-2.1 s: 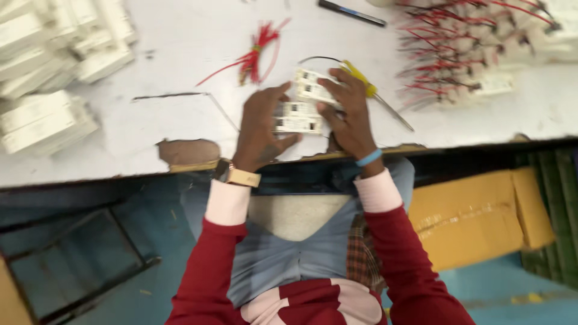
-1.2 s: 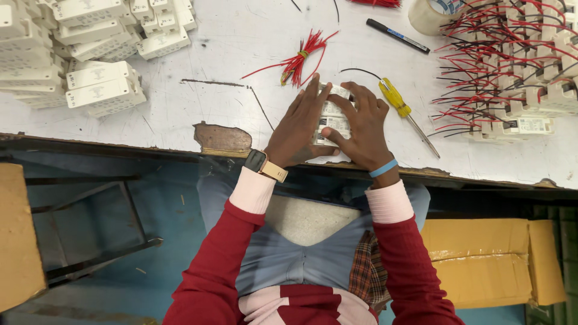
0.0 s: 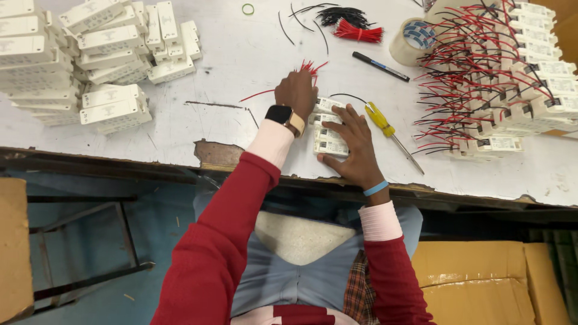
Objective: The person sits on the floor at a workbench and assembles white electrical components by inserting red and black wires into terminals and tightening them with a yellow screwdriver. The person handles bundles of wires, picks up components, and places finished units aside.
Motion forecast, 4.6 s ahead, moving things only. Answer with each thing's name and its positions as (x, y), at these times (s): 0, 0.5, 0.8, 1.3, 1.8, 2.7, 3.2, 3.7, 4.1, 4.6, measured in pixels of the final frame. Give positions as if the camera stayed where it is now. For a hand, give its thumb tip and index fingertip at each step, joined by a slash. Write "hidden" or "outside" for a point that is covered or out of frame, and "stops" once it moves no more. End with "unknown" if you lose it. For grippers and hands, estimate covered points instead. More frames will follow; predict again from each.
bundle of red wires: (307, 76) (307, 76) (307, 76) (307, 76) (307, 76) (307, 76) (281, 91) (281, 92) (281, 100) (289, 111)
short red wire: hidden hidden hidden hidden hidden hidden (254, 101) (266, 109) (254, 74) (298, 97)
yellow rubber band: (274, 105) (274, 105) (274, 105) (274, 105) (273, 98) (280, 50) stops
yellow rubber band: (293, 83) (293, 83) (293, 83) (293, 83) (293, 83) (293, 83) (284, 88) (284, 89) (284, 97) (283, 102)
left hand: (313, 89)/(307, 84) (317, 70)/(310, 63) (262, 93)/(260, 80) (266, 106)/(254, 102) (272, 95)/(265, 100) (277, 106)/(270, 109) (265, 108)/(255, 106) (269, 112)/(262, 114) (261, 78)/(260, 85) (295, 100)/(295, 103)

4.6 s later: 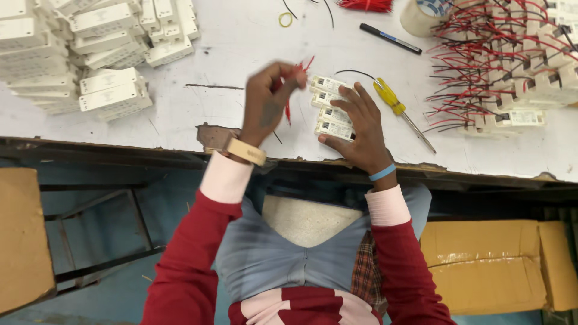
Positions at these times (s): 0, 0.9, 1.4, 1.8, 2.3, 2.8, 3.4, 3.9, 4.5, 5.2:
yellow screwdriver: (401, 112) (401, 112) (401, 112) (401, 112) (401, 112) (401, 112) (392, 106) (405, 45) (328, 57) (329, 57)
white electrical module: (330, 86) (330, 86) (330, 86) (330, 86) (326, 90) (321, 94) (308, 98) stops
white electrical module: (331, 100) (331, 100) (331, 100) (331, 100) (331, 104) (330, 108) (321, 112) stops
short black wire: (356, 71) (356, 71) (356, 71) (343, 77) (272, 65) (288, 80) (284, 97) (284, 100) stops
short black wire: hidden (326, 123) (321, 111) (297, 92) (266, 67) (286, 82) (283, 99) (282, 103) stops
short red wire: (303, 70) (302, 106) (314, 110) (278, 71) (256, 64) (289, 75) hidden hidden hidden hidden
left hand: (300, 73)/(299, 76) (305, 111)/(303, 111) (306, 113)/(308, 105) (272, 77)/(283, 78) (271, 70)/(283, 66) (289, 84)/(293, 83) (291, 99)/(290, 92) (289, 102)/(288, 99) (289, 103)/(286, 103) (290, 103)/(289, 104)
right hand: (321, 138)/(334, 107) (340, 124)/(344, 122) (333, 106)/(333, 106) (358, 77)/(360, 77) (282, 77)/(286, 73) (318, 124)/(326, 93) (369, 102)/(384, 81) (376, 33)/(386, 39) (308, 26)/(330, 53) (308, 27)/(329, 52)

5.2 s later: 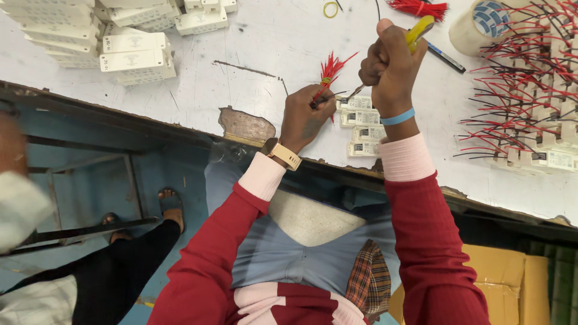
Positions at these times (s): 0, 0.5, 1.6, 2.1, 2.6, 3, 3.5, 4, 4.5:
yellow screwdriver: (388, 60) (386, 64) (406, 83) (397, 74) (395, 71) (395, 65) (391, 69) (442, 97) (435, 91)
short black wire: (323, 102) (323, 102) (328, 114) (329, 112) (327, 111) (324, 107) (313, 103) (326, 115) (327, 116)
short red wire: hidden hidden (332, 111) (338, 108) (336, 107) (336, 109) (340, 107) (332, 107) (301, 96)
left hand: (332, 100)/(329, 101) (334, 103)/(329, 99) (334, 115)/(333, 103) (341, 114)/(335, 108) (338, 113)/(334, 110) (337, 114)/(334, 110) (341, 113)/(335, 111) (338, 108)/(332, 105) (307, 98)/(306, 93)
right hand: (385, 24)/(397, 57) (377, 39)/(388, 62) (405, 51)/(412, 82) (382, 55)/(390, 75) (382, 53)/(389, 69) (381, 51)/(390, 70) (376, 54)/(384, 72) (436, 66)/(440, 97) (427, 53)/(431, 84)

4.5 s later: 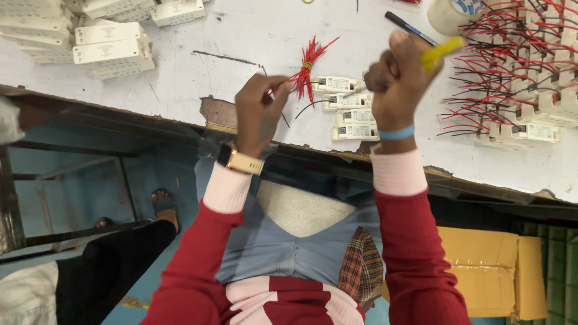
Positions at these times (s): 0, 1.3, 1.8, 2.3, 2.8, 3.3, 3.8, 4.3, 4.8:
yellow screwdriver: (405, 69) (353, 36) (351, 44) (384, 59) (369, 61) (371, 60) (375, 61) (423, 140) (420, 156)
white electrical module: (335, 84) (335, 84) (335, 84) (335, 84) (335, 84) (335, 84) (335, 84) (348, 83) (384, 65)
white electrical module: (346, 101) (346, 101) (346, 101) (346, 101) (346, 101) (346, 101) (346, 101) (352, 97) (377, 79)
short red wire: (282, 86) (306, 84) (304, 83) (289, 68) (289, 68) (289, 68) (289, 68) (297, 71) hidden
left hand: (288, 88)/(286, 84) (305, 83)/(300, 83) (308, 81)/(304, 77) (313, 87)/(322, 77) (319, 94)/(321, 85) (323, 95)/(322, 86) (323, 91)/(324, 84) (348, 104)/(354, 82) (373, 89)/(389, 62)
right hand: (398, 35)/(405, 66) (338, 8)/(354, 40) (341, 13)/(356, 41) (376, 27)/(387, 54) (361, 31)/(377, 58) (360, 35)/(374, 57) (374, 33)/(384, 59) (404, 127)/(417, 131) (407, 135)/(416, 137)

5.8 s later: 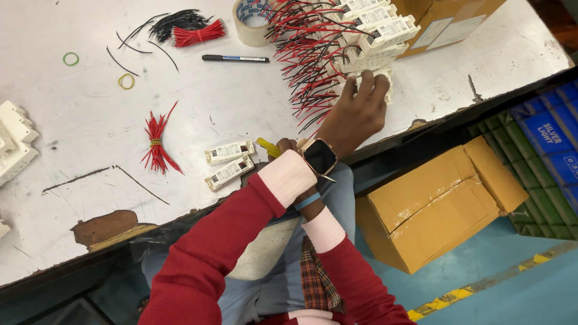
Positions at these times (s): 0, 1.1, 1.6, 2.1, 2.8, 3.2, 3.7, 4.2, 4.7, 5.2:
yellow screwdriver: (291, 157) (288, 158) (375, 122) (434, 45) (418, 85) (394, 83) (305, 159) (263, 151) (242, 144) (188, 129)
bundle of red wires: (155, 142) (155, 142) (155, 142) (155, 142) (155, 142) (155, 142) (155, 142) (155, 142) (155, 142) (167, 149)
white electrical module: (229, 152) (229, 152) (239, 151) (239, 150) (231, 155) (221, 155) (211, 169) (182, 186) stops
white electrical module: (229, 172) (229, 172) (237, 170) (238, 166) (234, 169) (227, 168) (222, 178) (203, 191) stops
white module with wires: (389, 34) (389, 34) (389, 34) (392, 37) (377, 69) (362, 47) hidden hidden hidden hidden
yellow rubber band: (155, 142) (155, 142) (155, 142) (155, 142) (155, 142) (155, 142) (155, 142) (155, 142) (155, 142) (166, 149)
left hand: (371, 103)/(369, 90) (366, 124)/(375, 109) (237, 185)/(222, 152) (236, 180)/(222, 151) (233, 183)/(218, 151) (228, 182)/(213, 152) (230, 188)/(205, 157) (160, 179)/(137, 171) (141, 175)/(129, 174) (144, 178)/(137, 173)
right hand: (269, 152)/(276, 147) (271, 154)/(278, 149) (359, 107)/(355, 111) (419, 18)/(426, 35) (405, 47)/(404, 62) (371, 54)/(400, 51) (283, 144)/(291, 151) (237, 144)/(244, 145) (216, 148)/(219, 142) (169, 149)/(162, 140)

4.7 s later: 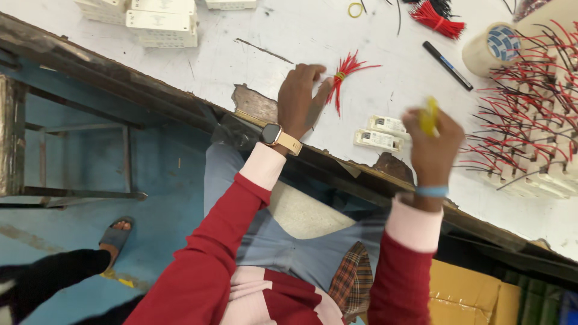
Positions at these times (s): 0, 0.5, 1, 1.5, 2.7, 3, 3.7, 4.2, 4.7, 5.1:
yellow screwdriver: (429, 131) (387, 81) (421, 83) (412, 96) (370, 83) (371, 87) (437, 60) (416, 30) (371, 61) (403, 7)
bundle of red wires: (340, 76) (339, 79) (354, 80) (352, 88) (327, 88) (325, 90) (327, 88) (329, 91) (326, 93) (329, 98)
yellow rubber band: (340, 76) (339, 79) (354, 80) (354, 87) hidden hidden (405, 64) (381, 42) (329, 70) (363, 9)
left hand: (333, 84)/(325, 75) (327, 88)/(327, 79) (328, 88)/(327, 80) (324, 91)/(325, 68) (332, 90)/(327, 77) (331, 89)/(327, 77) (327, 92)/(330, 77) (340, 98)/(337, 67) (345, 88)/(339, 76) (331, 76)/(332, 67)
right hand: (406, 115)/(409, 113) (355, 82)/(358, 71) (388, 78)/(388, 73) (380, 90)/(381, 85) (337, 87)/(340, 76) (337, 87)/(344, 76) (409, 59)/(420, 55) (392, 36)/(395, 34) (339, 64)/(338, 58) (368, 9)/(370, 7)

